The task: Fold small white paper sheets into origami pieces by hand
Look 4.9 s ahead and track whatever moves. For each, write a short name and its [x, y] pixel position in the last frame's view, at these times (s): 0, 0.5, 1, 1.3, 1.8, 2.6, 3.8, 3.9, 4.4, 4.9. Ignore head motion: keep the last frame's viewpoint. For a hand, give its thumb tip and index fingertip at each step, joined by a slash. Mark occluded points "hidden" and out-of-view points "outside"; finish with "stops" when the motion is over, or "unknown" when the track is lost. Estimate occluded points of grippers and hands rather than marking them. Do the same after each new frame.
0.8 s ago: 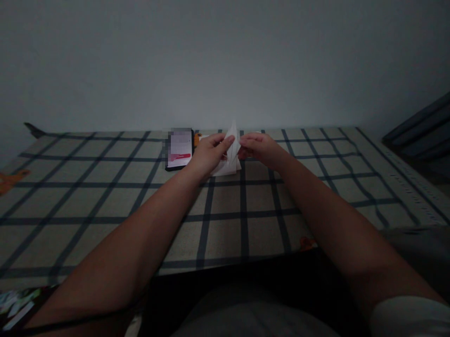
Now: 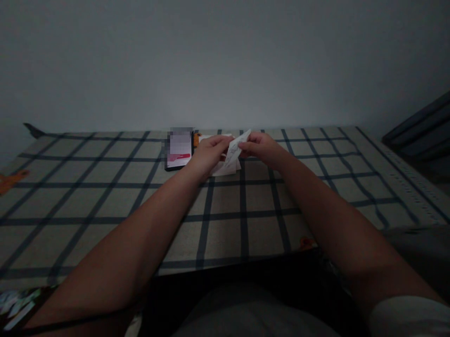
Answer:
left hand: [235, 138]/[235, 145] [235, 144]/[230, 145] [235, 146]/[231, 147] [234, 146]/[226, 140] [237, 144]/[236, 141] [237, 143]/[234, 135] [237, 146]/[236, 145] [237, 148]/[237, 145] [237, 151]/[236, 144] [232, 147]/[236, 143]
right hand: [234, 146]/[237, 147] [236, 147]/[237, 138] [234, 152]/[238, 145] [235, 152]/[236, 147] [240, 146]/[243, 143] [234, 148]/[241, 149] [236, 145]/[243, 147] [236, 144]/[243, 147] [236, 144]/[243, 146] [236, 146]/[237, 144]

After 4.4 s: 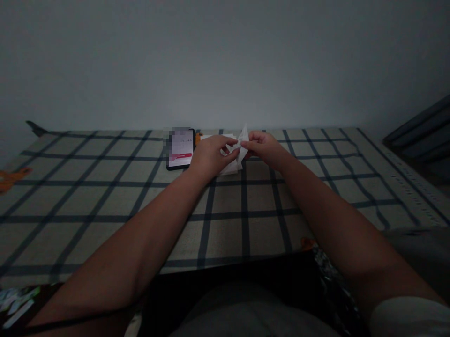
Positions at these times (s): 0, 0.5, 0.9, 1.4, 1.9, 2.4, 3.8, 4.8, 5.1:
left hand: [239, 151]/[238, 144] [234, 147]/[238, 143] [242, 146]/[238, 147] [241, 146]/[237, 149] [240, 149]/[236, 152] [242, 152]/[237, 157] [241, 147]/[238, 147] [241, 146]/[236, 148] [239, 144]/[233, 147]
right hand: [238, 145]/[245, 146] [238, 146]/[239, 144] [238, 148]/[237, 145] [236, 147]/[238, 146] [239, 143]/[244, 145] [243, 133]/[247, 146] [240, 146]/[243, 144] [236, 144]/[245, 141] [243, 131]/[248, 130]

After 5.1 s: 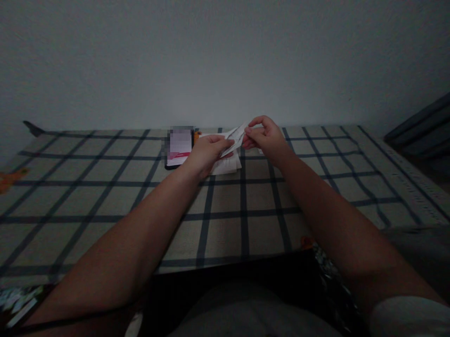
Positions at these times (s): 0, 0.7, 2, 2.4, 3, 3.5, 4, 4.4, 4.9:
left hand: [237, 142]/[232, 146] [237, 144]/[232, 148] [236, 137]/[229, 144] [235, 138]/[228, 146] [234, 132]/[228, 140] [237, 134]/[231, 136] [238, 138]/[233, 137] stops
right hand: [241, 129]/[246, 128] [234, 141]/[239, 149] [234, 141]/[238, 148] [232, 143]/[238, 148] [233, 138]/[238, 143] [236, 137]/[237, 137] [234, 141]/[239, 141] [235, 139]/[238, 138] [236, 134]/[241, 141]

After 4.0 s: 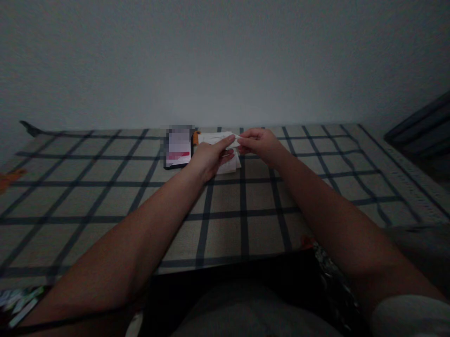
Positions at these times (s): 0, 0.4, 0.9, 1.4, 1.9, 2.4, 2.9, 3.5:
right hand: [233, 141]/[238, 140] [234, 138]/[237, 137] [236, 133]/[241, 140] [236, 146]/[242, 149] [235, 146]/[242, 148] [234, 143]/[243, 150] [236, 146]/[242, 151] [234, 144]/[242, 147]

